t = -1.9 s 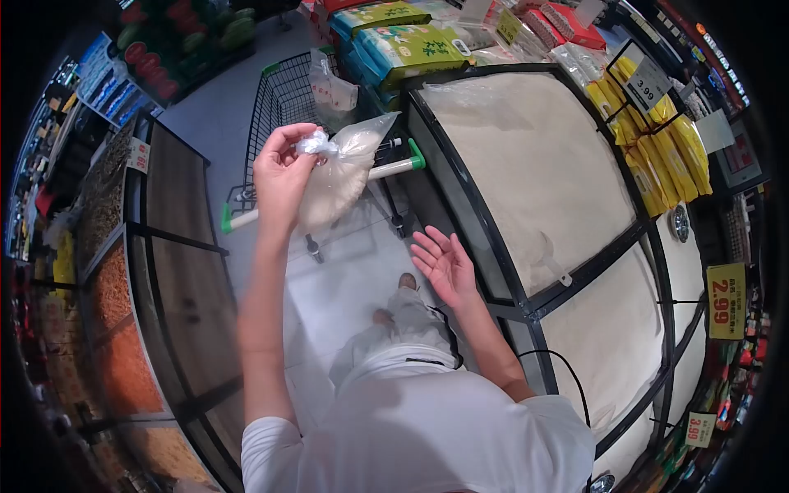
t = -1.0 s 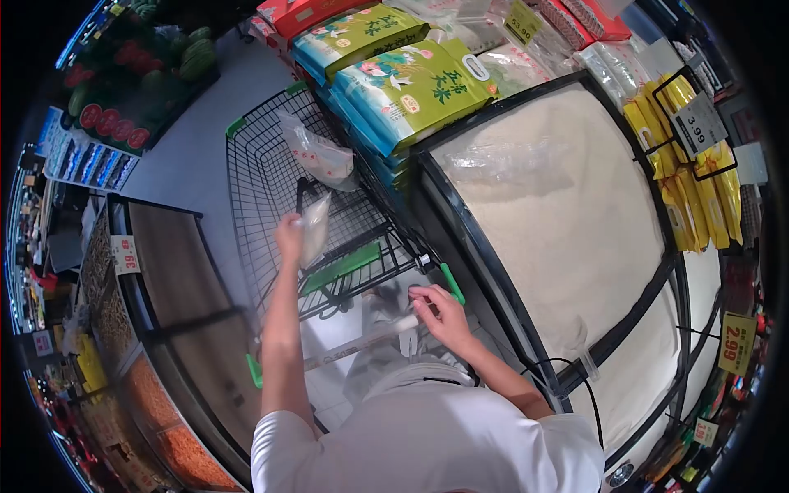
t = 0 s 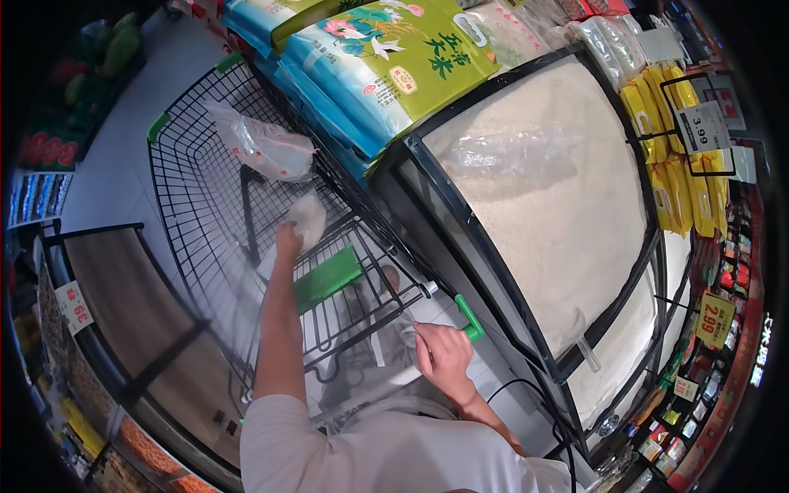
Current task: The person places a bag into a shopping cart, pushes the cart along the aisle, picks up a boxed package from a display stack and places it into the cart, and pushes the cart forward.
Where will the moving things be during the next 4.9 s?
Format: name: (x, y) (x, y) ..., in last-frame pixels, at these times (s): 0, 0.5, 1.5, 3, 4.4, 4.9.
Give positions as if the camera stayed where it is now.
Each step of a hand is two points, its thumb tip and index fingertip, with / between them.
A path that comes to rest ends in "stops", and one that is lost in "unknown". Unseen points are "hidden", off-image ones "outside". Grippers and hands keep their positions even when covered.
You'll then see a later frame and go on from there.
small clear plastic bag of rice: (308, 222) (309, 241) (274, 220) (145, 129) (140, 53) (149, 30)
black wire shopping cart with green trim: (274, 228) (273, 211) (229, 181) (152, 128) (162, 48) (174, 23)
left hand: (300, 235)/(295, 224) (256, 320)/(245, 305) (213, 348)/(201, 342) (97, 209)/(100, 221) (86, 98)/(85, 105) (96, 59)/(95, 66)
right hand: (420, 337)/(419, 328) (430, 337)/(437, 337) (339, 288)/(360, 289) (155, 105)/(170, 111) (99, 96)/(104, 87) (104, 65)/(108, 59)

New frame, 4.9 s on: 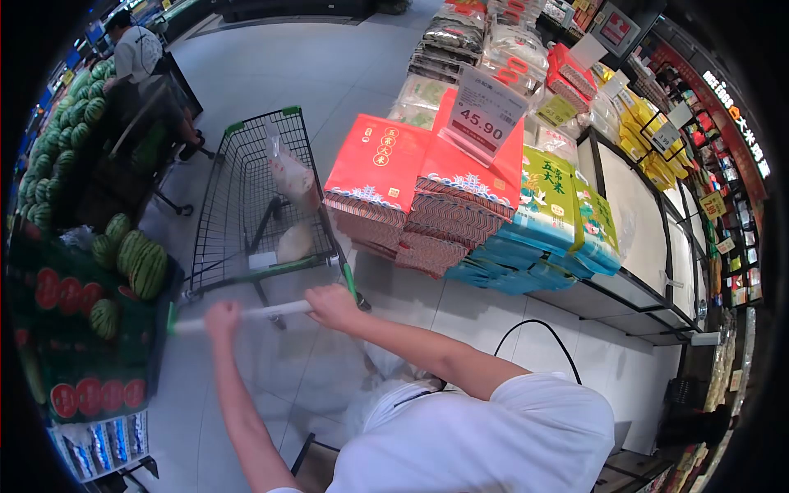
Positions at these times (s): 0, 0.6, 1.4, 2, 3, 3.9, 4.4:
small clear plastic bag of rice: (295, 243) (282, 191) (278, 139) (298, 117) (335, 80) (348, 60) (351, 52)
black wire shopping cart with green trim: (264, 222) (260, 158) (263, 103) (283, 80) (329, 48) (344, 34) (346, 26)
left hand: (236, 301)/(231, 311) (206, 239)/(199, 245) (213, 155)/(208, 162) (242, 111)/(237, 118) (288, 66)/(281, 73) (307, 65)/(302, 65) (312, 53)/(311, 52)
right hand: (309, 312)/(316, 301) (259, 261)/(264, 251) (233, 169)/(247, 175) (265, 122)/(273, 133) (307, 71)/(309, 83) (330, 55)/(334, 65) (338, 44)/(341, 52)

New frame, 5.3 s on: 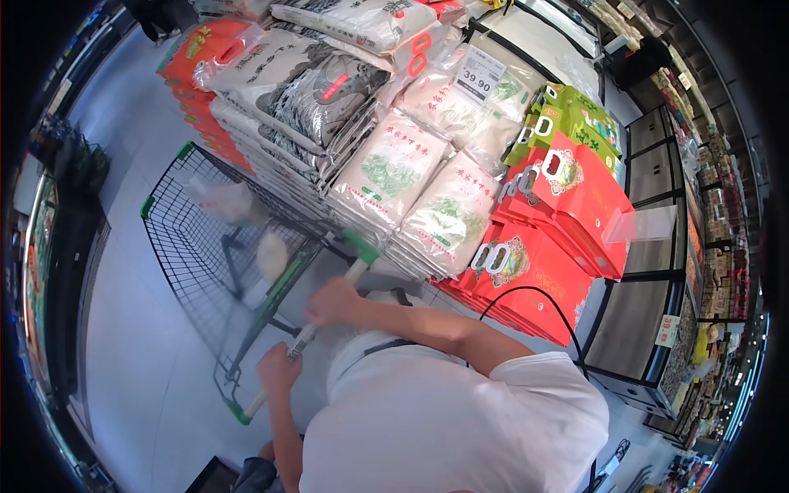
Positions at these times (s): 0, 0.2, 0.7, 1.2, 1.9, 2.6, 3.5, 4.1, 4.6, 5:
black wire shopping cart with green trim: (240, 253) (237, 250) (234, 249) (230, 246) (226, 244) (225, 243) (216, 241) stops
left hand: (296, 355)/(287, 357) (289, 351)/(280, 353) (281, 346)/(271, 349) (279, 345)/(268, 347) (276, 345)/(266, 347) (276, 343)/(265, 347) (277, 336)/(267, 327) (509, 261)/(492, 256) (503, 249)/(500, 254) (533, 252)/(528, 259)
right hand: (305, 311)/(325, 309) (298, 306)/(319, 304) (289, 302)/(307, 300) (287, 301)/(305, 299) (286, 301)/(304, 300) (287, 303)/(302, 298) (505, 305)/(508, 299) (589, 306)/(571, 306) (591, 294)/(573, 290) (588, 292)/(571, 290)

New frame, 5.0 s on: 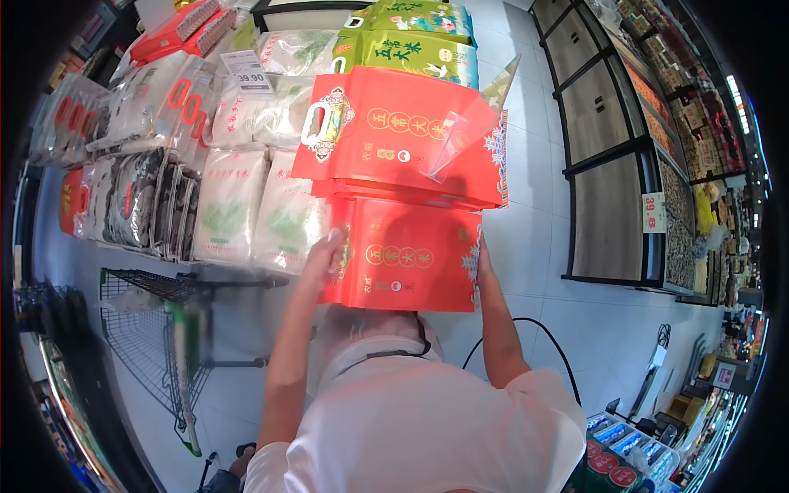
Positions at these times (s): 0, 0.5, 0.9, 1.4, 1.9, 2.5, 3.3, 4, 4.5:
red boxed rice package with white handle: (402, 255) (406, 282) (294, 330) (121, 397) (100, 408) (108, 386) (140, 366) (151, 372) (153, 369)
left hand: (341, 235)/(341, 245) (358, 267)/(360, 269) (188, 427)/(199, 413) unknown
right hand: (482, 231)/(464, 234) (480, 266)/(456, 261) (365, 283)/(336, 278) (173, 356)/(156, 362) (118, 329)/(113, 339) (153, 374)/(162, 370) (170, 376)/(171, 369) (173, 374)/(172, 367) (149, 356)/(146, 346)

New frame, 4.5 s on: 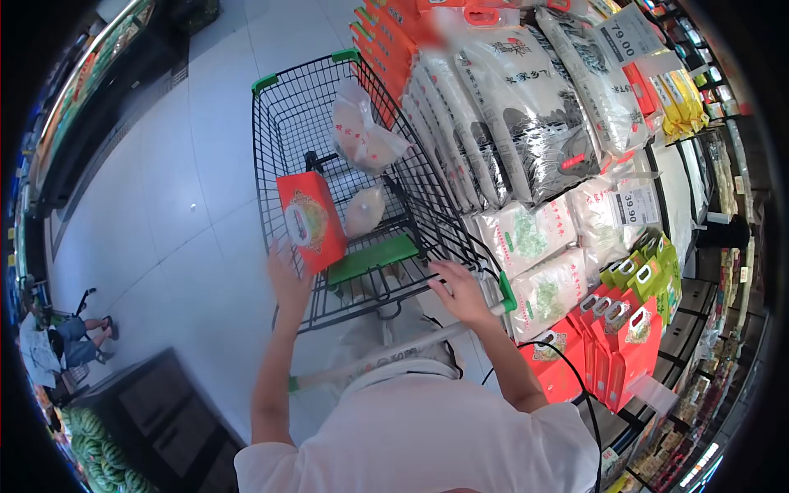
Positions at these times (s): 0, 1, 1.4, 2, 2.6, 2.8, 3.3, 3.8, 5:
small clear plastic bag of rice: (364, 211) (364, 211) (364, 211) (356, 192) (344, 162) (336, 155) (316, 135) (298, 116) (288, 70)
black wire shopping cart with green trim: (339, 191) (339, 191) (340, 195) (335, 171) (318, 136) (312, 127) (293, 102) (274, 82) (270, 35)
red boxed rice package with white handle: (311, 221) (311, 221) (311, 221) (298, 195) (291, 164) (282, 151) (255, 122) (235, 96) (237, 39)
left hand: (309, 257)/(288, 233) (334, 343)/(315, 321) (336, 357)/(330, 360) (317, 324)/(315, 332) (285, 271)/(282, 281) (268, 253)/(268, 264) (225, 204)/(224, 215) (194, 161)/(191, 172) (182, 77)/(176, 84)
right hand: (432, 283)/(433, 265) (443, 302)/(450, 292) (442, 302)/(450, 307) (430, 266)/(439, 274) (403, 213)/(412, 221) (386, 200)/(397, 206) (334, 156)/(347, 167) (291, 124)/(307, 137) (243, 53)/(252, 64)

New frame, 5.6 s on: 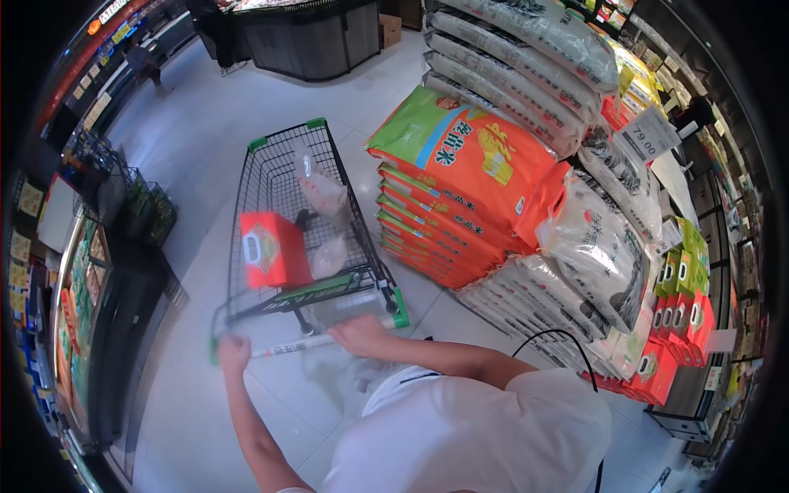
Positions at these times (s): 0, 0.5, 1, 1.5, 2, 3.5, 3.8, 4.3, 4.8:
small clear plastic bag of rice: (328, 258) (297, 219) (286, 194) (291, 161) (305, 137) (338, 79) (352, 74) (379, 63) (394, 53)
black wire shopping cart with green trim: (302, 228) (280, 189) (277, 167) (286, 134) (304, 113) (345, 63) (358, 57) (383, 48) (398, 40)
red boxed rice package with white handle: (274, 250) (253, 201) (251, 171) (264, 137) (283, 113) (331, 59) (343, 53) (368, 44) (383, 36)
left hand: (248, 339)/(240, 345) (216, 277)/(209, 281) (212, 232)/(207, 235) (219, 190)/(214, 194) (229, 157)/(224, 160) (290, 80)/(284, 83) (301, 73)/(294, 76) (324, 58)/(319, 61) (341, 46)/(336, 50)
right hand: (333, 333)/(347, 336) (280, 289)/(294, 295) (264, 248)/(277, 257) (260, 209)/(270, 219) (255, 177)/(268, 184) (318, 93)/(320, 105) (332, 85)/(334, 96) (359, 70)/(361, 80) (375, 54)/(377, 64)

